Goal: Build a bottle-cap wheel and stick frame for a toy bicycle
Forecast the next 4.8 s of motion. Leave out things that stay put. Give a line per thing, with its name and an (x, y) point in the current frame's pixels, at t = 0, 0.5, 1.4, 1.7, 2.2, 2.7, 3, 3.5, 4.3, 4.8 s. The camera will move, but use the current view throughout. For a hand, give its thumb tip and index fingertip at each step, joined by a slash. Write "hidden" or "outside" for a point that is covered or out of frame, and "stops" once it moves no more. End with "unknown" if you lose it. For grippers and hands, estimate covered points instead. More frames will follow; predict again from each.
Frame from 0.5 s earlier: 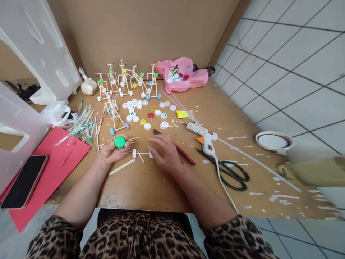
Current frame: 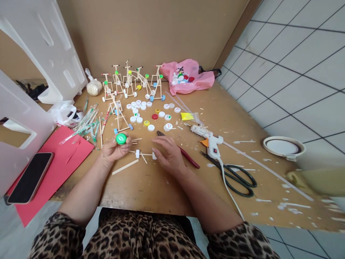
green bottle cap: (121, 141) (126, 142) (120, 136) (121, 136) (124, 136) (125, 135) (125, 136) (124, 132) stops
green bottle cap: (121, 139) (126, 140) (120, 134) (121, 134) (124, 133) (125, 133) (126, 134) (129, 130) (134, 127) (132, 129)
left hand: (117, 141)/(125, 135) (122, 143)/(128, 134) (120, 137)/(122, 128) (121, 136)/(123, 129) (125, 135)/(125, 131) (122, 136)/(126, 131) (123, 136)/(126, 131) (123, 133)/(125, 130) (130, 131)/(126, 124) (130, 132)/(124, 127)
right hand: (152, 147)/(149, 142) (152, 147)/(149, 141) (148, 145)/(145, 137) (121, 138)/(121, 127) (120, 137)/(118, 131) (123, 137)/(119, 131) (123, 137)/(119, 131) (126, 134)/(121, 127) (131, 131)/(126, 124) (127, 133)/(124, 126)

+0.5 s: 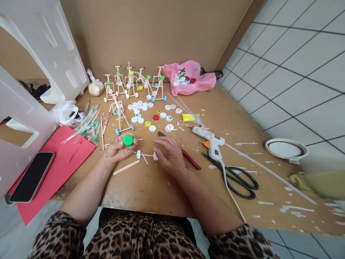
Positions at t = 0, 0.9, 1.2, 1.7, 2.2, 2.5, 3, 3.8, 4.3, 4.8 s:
green bottle cap: (128, 142) (122, 137) (123, 136) (126, 136) (126, 136) (126, 136) (126, 133) stops
green bottle cap: (128, 140) (121, 134) (122, 134) (126, 133) (127, 134) (127, 134) (130, 131) (135, 128) (133, 130) (133, 130)
left hand: (124, 144)/(129, 135) (122, 137)/(123, 129) (122, 136)/(125, 130) (127, 136)/(127, 131) (124, 137)/(127, 131) (124, 137)/(128, 132) (125, 134)/(127, 131) (132, 132)/(127, 125) (131, 132)/(126, 128) (132, 133)/(125, 129)
right hand: (153, 148)/(150, 142) (149, 145)/(146, 138) (123, 138)/(122, 128) (121, 137)/(119, 132) (124, 138)/(121, 132) (125, 138)/(121, 132) (128, 135)/(123, 128) (133, 131)/(128, 125) (129, 133)/(126, 127) (129, 133)/(126, 127)

